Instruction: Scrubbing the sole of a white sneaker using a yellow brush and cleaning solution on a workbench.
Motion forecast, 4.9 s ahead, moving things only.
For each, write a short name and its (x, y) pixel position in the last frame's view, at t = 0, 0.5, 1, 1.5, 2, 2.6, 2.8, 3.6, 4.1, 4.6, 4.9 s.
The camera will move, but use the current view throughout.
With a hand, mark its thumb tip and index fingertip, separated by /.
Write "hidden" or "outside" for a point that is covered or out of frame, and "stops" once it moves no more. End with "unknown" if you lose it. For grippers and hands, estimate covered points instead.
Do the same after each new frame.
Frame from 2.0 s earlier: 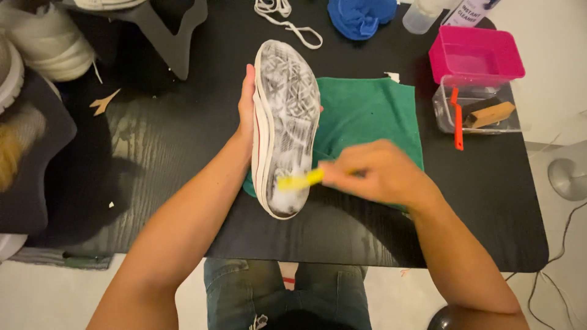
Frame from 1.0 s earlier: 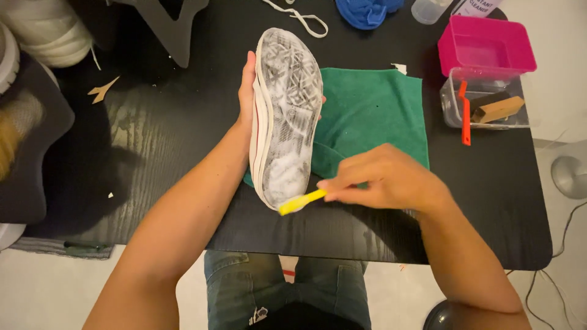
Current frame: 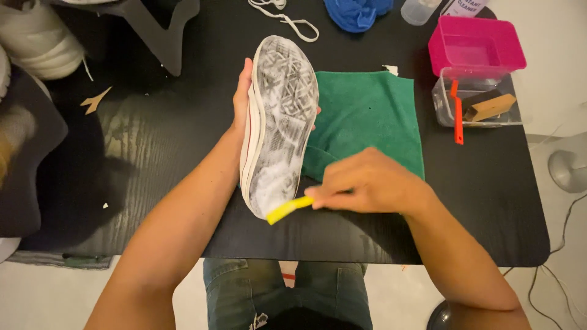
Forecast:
white sneaker with soapy sole: (280, 126) (284, 129) (283, 131) (280, 131) (278, 135) (280, 139) stops
yellow brush: (299, 204) (315, 187) (315, 168) (294, 189) (278, 175) (313, 170) (282, 163) (323, 130) (325, 152) (308, 172) (322, 157)
left hand: (248, 60)/(311, 79) (253, 59)/(314, 80) (259, 61)/(319, 86) (260, 62)/(317, 84) (267, 63)/(321, 87) (273, 64)/(310, 73) (275, 67)/(315, 77) (272, 66)/(317, 82) (272, 65)/(312, 74) (276, 71)/(312, 80) (276, 69)/(312, 80)
right hand: (315, 202)/(316, 205) (331, 187)/(336, 191) (331, 171)/(340, 174) (311, 192)/(307, 192) (299, 171)/(302, 180) (329, 172)/(333, 178) (303, 160)/(309, 168) (334, 131)/(334, 133) (332, 150)/(352, 161) (308, 178)/(337, 175) (325, 161)/(353, 170)

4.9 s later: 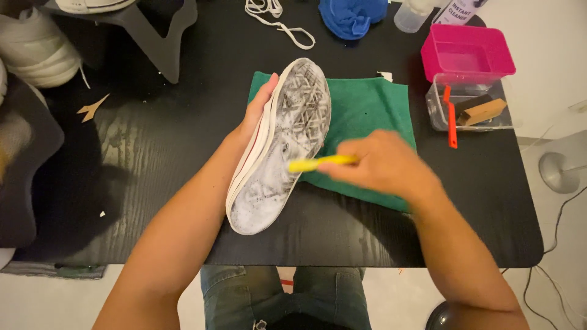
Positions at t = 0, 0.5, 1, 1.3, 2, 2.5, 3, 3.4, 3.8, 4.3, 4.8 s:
yellow brush: (322, 162) (306, 161) (327, 121) (320, 121) (315, 140) (339, 99) (348, 116) (334, 148) (332, 149) (298, 175) (288, 215)
left hand: (277, 75)/(311, 86) (282, 77)/(322, 92) (289, 77)/(321, 94) (289, 80)/(320, 97) (290, 81)/(324, 98) (289, 84)/(322, 96) (284, 78)/(319, 91) (280, 79)/(314, 88) (275, 77)/(311, 83) (279, 78)/(313, 85) (265, 73)/(298, 75)
right hand: (326, 166)/(353, 175) (308, 169)/(333, 171) (328, 127)/(353, 138) (323, 127)/(346, 139) (316, 144)/(342, 152) (339, 107)/(366, 126) (351, 124)/(379, 139) (335, 151)/(366, 159) (334, 157)/(363, 169) (303, 182)/(336, 184) (295, 216)/(330, 210)

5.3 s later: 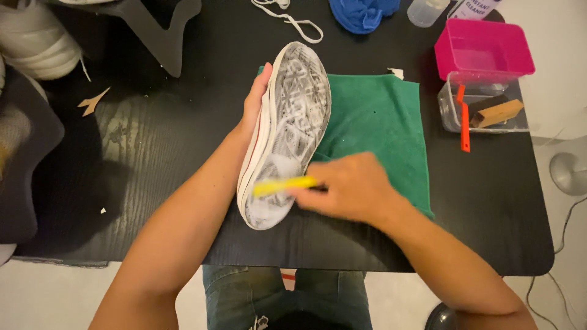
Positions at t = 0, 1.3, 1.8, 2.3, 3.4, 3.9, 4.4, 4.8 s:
white sneaker with soapy sole: (284, 136) (286, 138) (287, 143) (286, 145) (297, 164) stops
yellow brush: (286, 185) (310, 184) (310, 171) (328, 131) (354, 112) (353, 136) (337, 140) (335, 131)
left hand: (271, 69)/(307, 70) (274, 64)/(319, 75) (286, 71)/(321, 83) (290, 76)/(321, 92) (311, 84)/(336, 105) (309, 83)/(337, 106) (310, 85)/(342, 106) (308, 90)/(335, 109)
right hand: (293, 191)/(325, 192) (313, 193)/(344, 193) (313, 173)/(349, 182) (329, 135)/(364, 154) (356, 121)/(377, 134) (353, 139)/(350, 134) (337, 142)/(335, 138) (333, 135)/(338, 131)

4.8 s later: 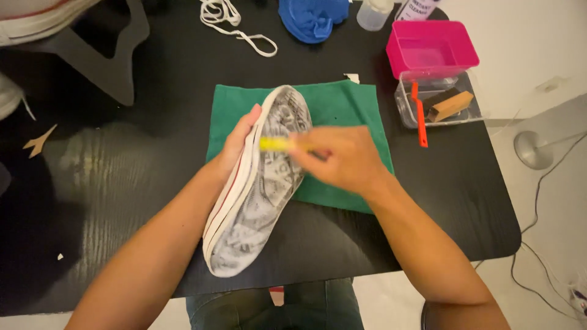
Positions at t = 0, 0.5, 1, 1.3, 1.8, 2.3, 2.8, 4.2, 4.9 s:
yellow brush: (292, 146) (311, 124) (311, 141) (317, 126) (304, 123) (324, 104) (326, 126) (319, 113) (301, 152)
left hand: (261, 107)/(293, 122) (263, 104)/(300, 120) (266, 112)/(299, 128) (261, 109)/(298, 122) (263, 108)/(297, 119) (263, 110)/(297, 125) (260, 110)/(292, 121) (250, 101)/(291, 112) (240, 103)/(282, 108)
right hand: (291, 150)/(294, 145) (309, 130)/(317, 124) (310, 150)/(312, 141) (315, 135)/(320, 133) (304, 129)/(310, 127) (323, 112)/(330, 111) (327, 134)/(328, 128) (319, 120)/(329, 132) (301, 155)/(317, 172)

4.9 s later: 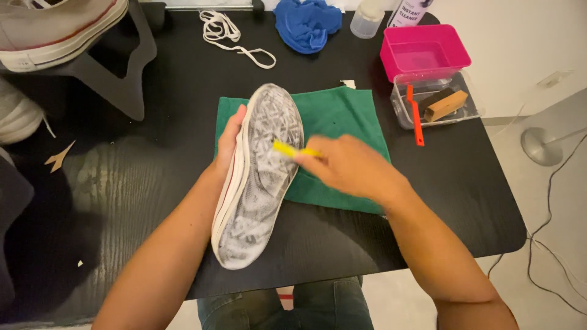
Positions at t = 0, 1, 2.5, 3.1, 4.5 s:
white sneaker with soapy sole: (258, 176) (253, 172) (254, 194) (253, 191) (253, 171)
yellow brush: (301, 153) (296, 170) (308, 136) (286, 173) (264, 211)
left hand: (241, 110)/(282, 113) (236, 101)/(265, 109) (276, 121)/(291, 144) (266, 117)/(282, 138) (245, 102)/(265, 112)
right hand: (301, 156)/(317, 172) (290, 173)/(303, 181) (306, 144)/(309, 142) (282, 178)/(288, 178) (267, 220)/(268, 217)

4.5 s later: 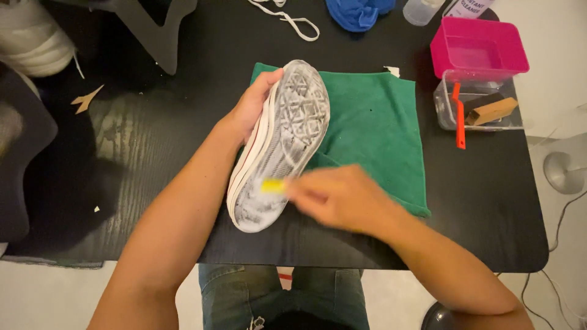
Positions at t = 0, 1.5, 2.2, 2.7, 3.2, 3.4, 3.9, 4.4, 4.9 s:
yellow brush: (290, 188) (310, 154) (294, 179) (292, 183) (302, 164) (347, 117) (336, 125) (329, 150) (304, 178)
left hand: (284, 72)/(302, 87) (288, 76)/(305, 97) (294, 73)/(311, 95) (297, 75)/(313, 96) (301, 74)/(318, 99) (299, 76)/(314, 101) (295, 78)/(309, 101) (293, 78)/(308, 101) (288, 72)/(306, 91)
right hand: (292, 198)/(293, 195) (309, 164)/(312, 163) (298, 185)/(297, 184) (297, 188)/(290, 187) (303, 174)/(302, 171) (344, 129)/(344, 124) (333, 134)/(345, 143) (324, 155)/(343, 173) (307, 184)/(319, 198)

